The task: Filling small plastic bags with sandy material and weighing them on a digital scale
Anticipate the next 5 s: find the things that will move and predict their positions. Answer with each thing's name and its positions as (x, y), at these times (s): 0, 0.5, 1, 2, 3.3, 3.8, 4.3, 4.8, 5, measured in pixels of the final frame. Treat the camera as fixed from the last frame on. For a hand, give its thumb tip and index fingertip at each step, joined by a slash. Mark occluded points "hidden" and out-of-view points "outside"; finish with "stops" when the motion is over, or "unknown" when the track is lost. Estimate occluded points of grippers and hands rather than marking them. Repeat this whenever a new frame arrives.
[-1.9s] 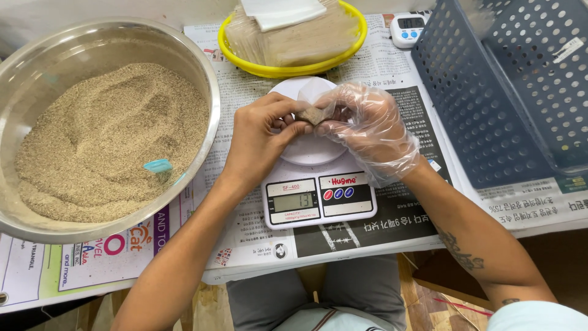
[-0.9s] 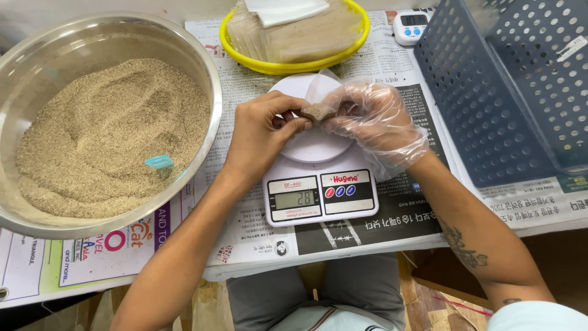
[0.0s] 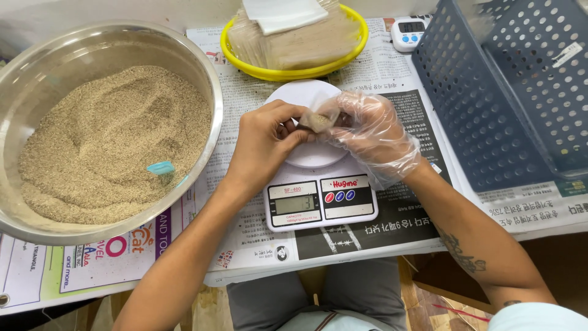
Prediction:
left hand: (314, 134)/(312, 116) (314, 127)/(313, 115) (312, 132)/(310, 110) (310, 134)/(311, 111) (320, 121)/(315, 112) (323, 130)/(313, 111) (324, 127)/(314, 115) (311, 108)/(310, 99) (305, 112)/(295, 89)
right hand: (321, 123)/(318, 111) (311, 125)/(319, 104) (318, 126)/(318, 104) (328, 128)/(319, 109) (324, 121)/(325, 98) (324, 123)/(322, 108) (327, 111)/(326, 103) (327, 108)/(327, 103) (326, 111)/(335, 104)

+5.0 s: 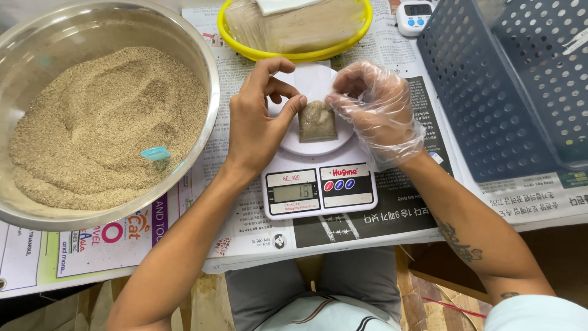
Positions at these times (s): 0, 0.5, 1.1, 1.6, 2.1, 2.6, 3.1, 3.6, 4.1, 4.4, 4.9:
small clear plastic bag of sandy material: (317, 114) (311, 115) (310, 116) (310, 116) (310, 116) (310, 116) (312, 115) (309, 94) (29, 101) outside (17, 75)
light blue plastic scoop: (155, 154) (155, 154) (155, 154) (155, 154) (155, 154) (155, 154) (155, 154) (155, 154) (155, 154) (155, 154) (163, 115)
left hand: (303, 98)/(293, 73) (300, 101)/(297, 88) (294, 89)/(288, 85) (292, 87)/(286, 83) (288, 93)/(287, 88) (292, 91)/(281, 98) (323, 138)/(306, 101) (321, 121)/(314, 97) (74, 133)/(77, 119) (9, 96)/(20, 93) (56, 95)/(44, 92)
right hand: (325, 97)/(334, 90) (320, 102)/(328, 85) (340, 83)/(339, 77) (340, 81)/(335, 81) (342, 83)/(337, 83) (339, 87)/(333, 88) (322, 104)/(329, 66) (322, 82)/(330, 79) (174, 161)/(155, 144) (143, 147)/(100, 146) (198, 89)/(168, 86)

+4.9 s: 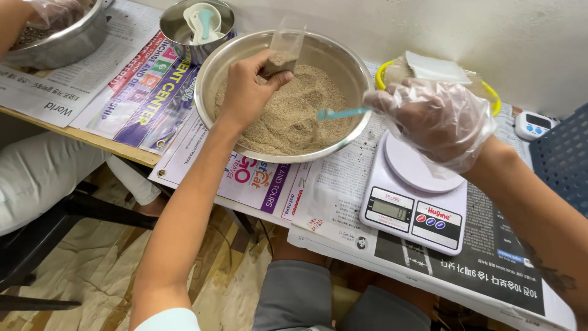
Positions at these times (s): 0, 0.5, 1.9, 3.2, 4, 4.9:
small clear plastic bag of sandy material: (282, 58) (294, 70) (290, 76) (270, 65) (469, 118) (457, 135)
light blue plastic scoop: (344, 113) (365, 51) (329, 71) (305, 142) (310, 147) (310, 147)
left hand: (297, 76)/(290, 72) (301, 93)/(300, 76) (292, 91)/(292, 80) (280, 79)/(282, 62) (479, 126)/(477, 114) (455, 142)/(453, 125)
right hand: (385, 105)/(375, 95) (427, 35)/(428, 68) (356, 67)/(369, 74) (346, 116)/(326, 125) (474, 128)/(478, 125) (466, 143)/(470, 141)

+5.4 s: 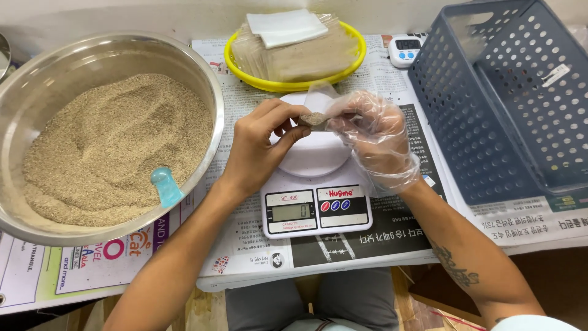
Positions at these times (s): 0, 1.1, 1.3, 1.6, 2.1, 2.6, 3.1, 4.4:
small clear plastic bag of sandy material: (315, 118) (316, 129) (316, 125) (312, 127) (312, 131) stops
left hand: (309, 127)/(309, 116) (311, 140)/(306, 125) (311, 136)/(305, 128) (310, 135)/(302, 121) (306, 140)/(305, 130) (307, 139)/(308, 132) (306, 140)/(304, 133) (308, 128)/(306, 126)
right hand: (327, 121)/(323, 116) (315, 132)/(318, 124) (317, 136)/(319, 124) (318, 136)/(322, 115) (320, 137)/(323, 129) (319, 139)/(318, 130) (316, 138)/(317, 127) (329, 135)/(321, 132)

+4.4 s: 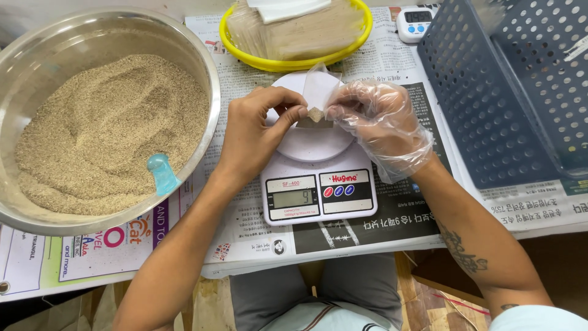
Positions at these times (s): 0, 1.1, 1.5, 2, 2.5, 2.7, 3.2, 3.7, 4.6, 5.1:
left hand: (309, 107)/(308, 105) (311, 123)/(310, 104) (310, 129)/(308, 101) (313, 122)/(308, 101) (307, 105)/(307, 109) (302, 109)/(300, 112) (298, 106)/(297, 100) (293, 103)/(293, 101) (283, 88)/(285, 90) (291, 92)/(289, 91)
right hand: (332, 115)/(323, 112) (328, 120)/(325, 97) (328, 116)/(326, 92) (325, 117)/(326, 86) (326, 104)/(327, 84) (326, 108)/(332, 78) (320, 110)/(328, 89) (320, 103)/(328, 89) (337, 89)/(331, 91) (336, 93)/(331, 91)

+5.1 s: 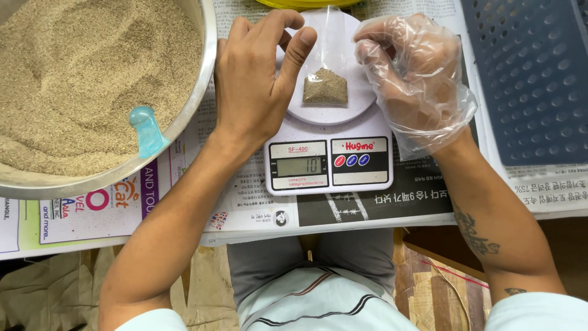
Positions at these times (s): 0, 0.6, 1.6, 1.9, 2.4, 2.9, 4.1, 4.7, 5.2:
small clear plastic bag of sandy material: (325, 78) (325, 78) (325, 78) (332, 75) (327, 74) (163, 107) outside (2, 40) (20, 38)
light blue plastic scoop: (147, 131) (147, 131) (147, 131) (147, 131) (147, 131) (147, 131) (9, 9) (59, 15) (59, 17)
left hand: (311, 34)/(304, 34) (317, 39)/(306, 33) (314, 58)/(304, 20) (314, 62)/outside (321, 61)/(307, 4) (197, 133)/(193, 93) (38, 60)/outside (31, 67)/outside (3, 67)/outside
right hand: (366, 41)/(359, 38) (363, 44)/(359, 37) (347, 51)/(353, 40) (350, 58)/(364, 30) (355, 59)/(356, 59) (185, 60)/(163, 46) outside outside/(81, 3) (74, 4)/(46, 11)

